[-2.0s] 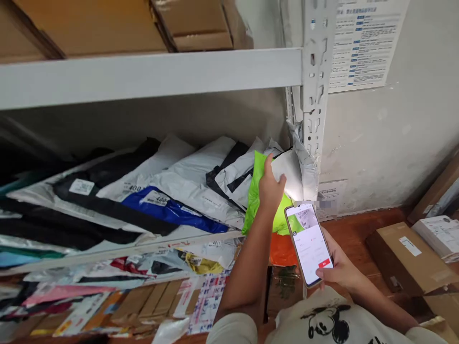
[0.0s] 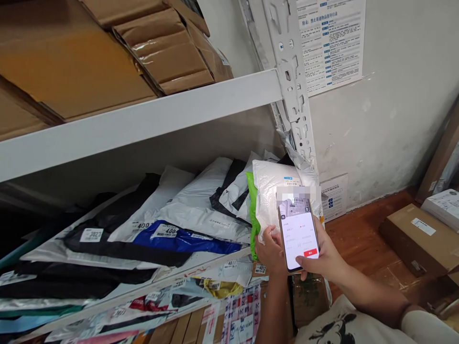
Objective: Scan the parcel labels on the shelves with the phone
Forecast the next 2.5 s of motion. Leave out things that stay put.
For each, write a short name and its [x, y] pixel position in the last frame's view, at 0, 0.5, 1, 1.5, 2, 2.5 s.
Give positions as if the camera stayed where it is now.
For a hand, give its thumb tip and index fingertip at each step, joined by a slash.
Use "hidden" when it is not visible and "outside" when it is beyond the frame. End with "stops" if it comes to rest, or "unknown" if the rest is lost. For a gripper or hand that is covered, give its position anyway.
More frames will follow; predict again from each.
smartphone: [298, 231] [298, 231] [303, 231] [335, 232] [339, 248] [294, 266]
right hand: [291, 263]/[296, 218] [294, 265]/[297, 217] [309, 264]/[304, 210] [344, 246]/[330, 218] [346, 250]/[321, 242] [288, 277]/[281, 257]

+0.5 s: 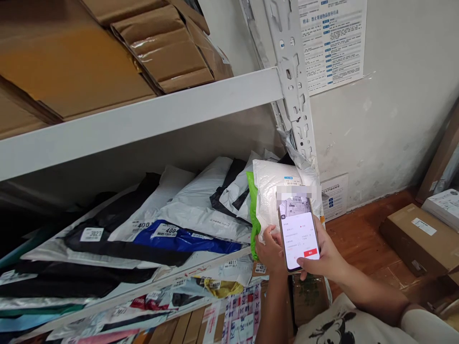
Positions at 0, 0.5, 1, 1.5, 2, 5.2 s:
smartphone: [298, 231] [303, 231] [335, 232] [339, 248] [295, 265] [283, 264]
white padded mailer: [281, 197] [280, 197] [278, 198] [285, 191] [280, 192] [282, 179]
right hand: [294, 265]/[298, 217] [309, 265]/[304, 210] [345, 246]/[330, 218] [347, 250]/[322, 242] [289, 277]/[281, 257] [292, 262]/[284, 230]

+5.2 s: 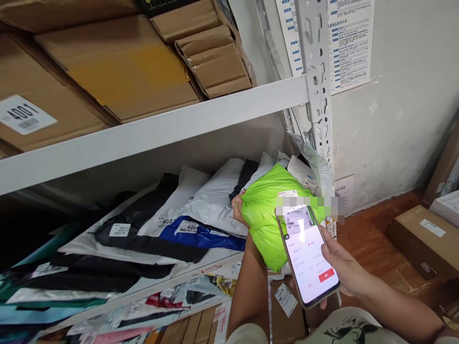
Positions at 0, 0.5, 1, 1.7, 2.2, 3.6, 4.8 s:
smartphone: [308, 253] [308, 252] [312, 247] [348, 242] [386, 253] [352, 252] [331, 286]
lime green poly mailer: hidden [276, 213] [279, 213] [284, 212] [302, 184] stops
right hand: [320, 248]/[303, 224] [319, 252]/[304, 222] [318, 281]/[308, 220] [364, 271]/[343, 218] [392, 261]/[387, 235] [352, 247]/[348, 239] [339, 285]/[330, 278]

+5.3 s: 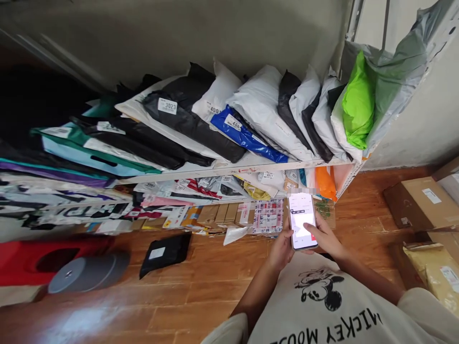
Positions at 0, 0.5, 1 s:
smartphone: [303, 221] [277, 241] [277, 247]
left hand: [296, 230]/[302, 209] [265, 274]/[279, 226] [261, 253]/[280, 233]
right hand: [305, 227]/[301, 216] [284, 254]/[278, 234] [272, 266]/[278, 243]

